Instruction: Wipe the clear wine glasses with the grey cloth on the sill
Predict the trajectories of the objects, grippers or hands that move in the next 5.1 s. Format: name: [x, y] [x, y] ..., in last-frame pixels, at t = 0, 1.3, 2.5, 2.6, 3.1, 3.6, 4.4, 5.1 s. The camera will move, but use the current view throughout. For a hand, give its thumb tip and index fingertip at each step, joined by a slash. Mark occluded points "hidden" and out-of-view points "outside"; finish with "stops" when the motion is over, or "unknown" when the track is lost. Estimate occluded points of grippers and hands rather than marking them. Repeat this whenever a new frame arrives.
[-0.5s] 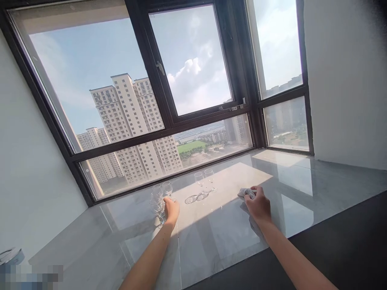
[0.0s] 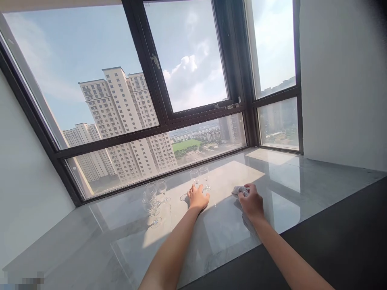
clear wine glass: [204, 175] [204, 175] [204, 175] [204, 175] [204, 175] [204, 177] [153, 207] [142, 211]
clear wine glass: [195, 178] [163, 194] [160, 194] stops
left hand: [208, 194]/[202, 186] [179, 211]/[175, 204] [174, 210]/[170, 205] [174, 210]/[170, 205] [179, 220]/[174, 210] [218, 190]/[212, 185] [175, 226]/[169, 218] [147, 220]/[148, 219]

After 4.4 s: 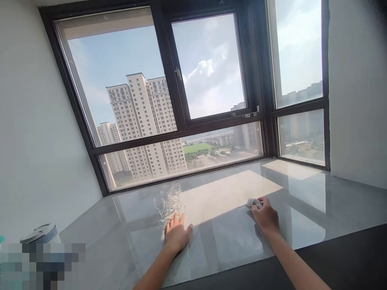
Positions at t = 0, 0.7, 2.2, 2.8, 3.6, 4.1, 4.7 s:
grey cloth: [254, 204] [254, 204] [236, 204] [232, 195] [239, 196] [230, 198] [258, 187]
clear wine glass: [172, 205] [162, 207] [214, 198] [225, 205] [219, 201] [222, 201] [224, 182]
left hand: [190, 225]/[185, 217] [165, 216]/[166, 215] [210, 205]/[212, 205] [219, 213]/[222, 209] [223, 209]/[224, 217] [222, 211]/[223, 217] [231, 191]/[229, 190]
right hand: [256, 204]/[257, 201] [256, 204]/[257, 200] [240, 207]/[240, 199] [240, 200]/[235, 188] [242, 200]/[244, 191] [233, 199]/[237, 192] [260, 187]/[267, 182]

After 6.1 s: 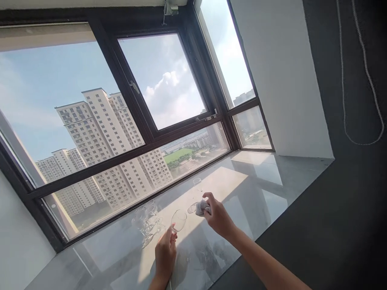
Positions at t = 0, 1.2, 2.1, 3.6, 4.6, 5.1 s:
grey cloth: [203, 208] [208, 207] [212, 210] [224, 186] [219, 191] [217, 194]
clear wine glass: [178, 222] [203, 212] [207, 215] [202, 192] stops
clear wine glass: [140, 227] [140, 227] [140, 227] [140, 227] [136, 233] [132, 227]
left hand: [173, 232]/[174, 223] [198, 221]/[201, 217] [205, 225]/[205, 231] [211, 200]/[208, 202] [142, 232]/[126, 234] [138, 231]/[136, 228]
right hand: [208, 210]/[202, 198] [214, 209]/[205, 199] [218, 211]/[211, 201] [226, 183]/[232, 178] [218, 188]/[225, 183] [216, 190]/[223, 185]

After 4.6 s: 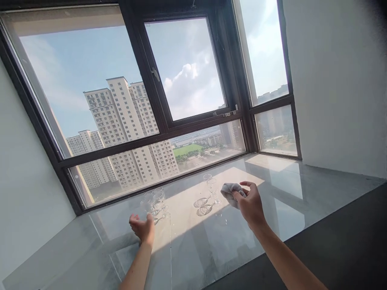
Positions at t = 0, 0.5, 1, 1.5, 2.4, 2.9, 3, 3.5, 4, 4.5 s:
grey cloth: [232, 192] [229, 194] [208, 215] [212, 204] [216, 200] [202, 219] [208, 207] [239, 182] [240, 183] [238, 185]
clear wine glass: [142, 215] [139, 209] [201, 208] [205, 208] [190, 205] [175, 208] [180, 208] [220, 202] [216, 195] [217, 194]
left hand: [147, 215]/[133, 214] [144, 213]/[143, 211] [202, 221]/[202, 213] [200, 224]/[200, 215] [196, 215]/[199, 221] [189, 211]/[188, 214] [193, 215]/[194, 215] [230, 216]/[228, 214] [223, 209]/[220, 200] [226, 204]/[220, 201]
right hand: [232, 189]/[239, 184] [229, 190]/[237, 186] [212, 216]/[212, 208] [217, 207]/[214, 197] [217, 202]/[220, 195] [203, 216]/[209, 211] [209, 205]/[216, 200] [241, 180]/[249, 177] [241, 179]/[249, 177] [239, 181]/[246, 178]

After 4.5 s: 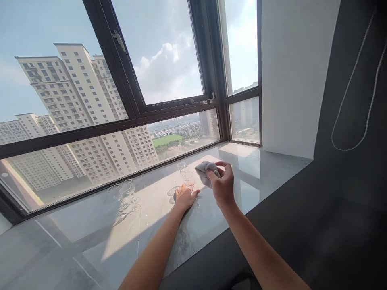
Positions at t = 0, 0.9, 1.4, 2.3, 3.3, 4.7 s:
grey cloth: [207, 172] [195, 184] [198, 192] [211, 186] stops
left hand: [198, 190]/[193, 187] [123, 207]/[111, 203] [149, 211]/[151, 212] [200, 210]/[200, 194] [201, 204]/[201, 191] [157, 202]/[162, 198]
right hand: [208, 168]/[215, 164] [195, 182]/[201, 178] [199, 192]/[204, 188] [212, 183]/[218, 181] stops

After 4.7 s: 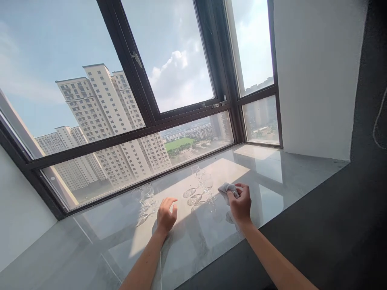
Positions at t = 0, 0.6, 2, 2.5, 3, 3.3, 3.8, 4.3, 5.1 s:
grey cloth: [229, 190] [229, 189] [216, 184] [197, 204] [208, 195] [208, 205] [207, 208] [214, 197] [216, 193]
clear wine glass: [145, 205] [145, 205] [142, 209] [184, 197] [192, 204] [194, 206] [197, 212] [191, 202] [182, 191]
left hand: [176, 205]/[180, 201] [204, 204]/[210, 194] [147, 211]/[142, 207] [178, 206]/[180, 208] [187, 214]/[190, 211] [185, 214]/[189, 210] [192, 218]/[194, 220] [192, 211]/[193, 217] [190, 198]/[190, 198]
right hand: [229, 189]/[235, 186] [229, 189]/[235, 186] [216, 185]/[226, 176] [201, 208]/[196, 200] [211, 198]/[211, 187] [211, 208]/[207, 197] [209, 209]/[206, 197] [215, 195]/[219, 187] [217, 194]/[224, 188]

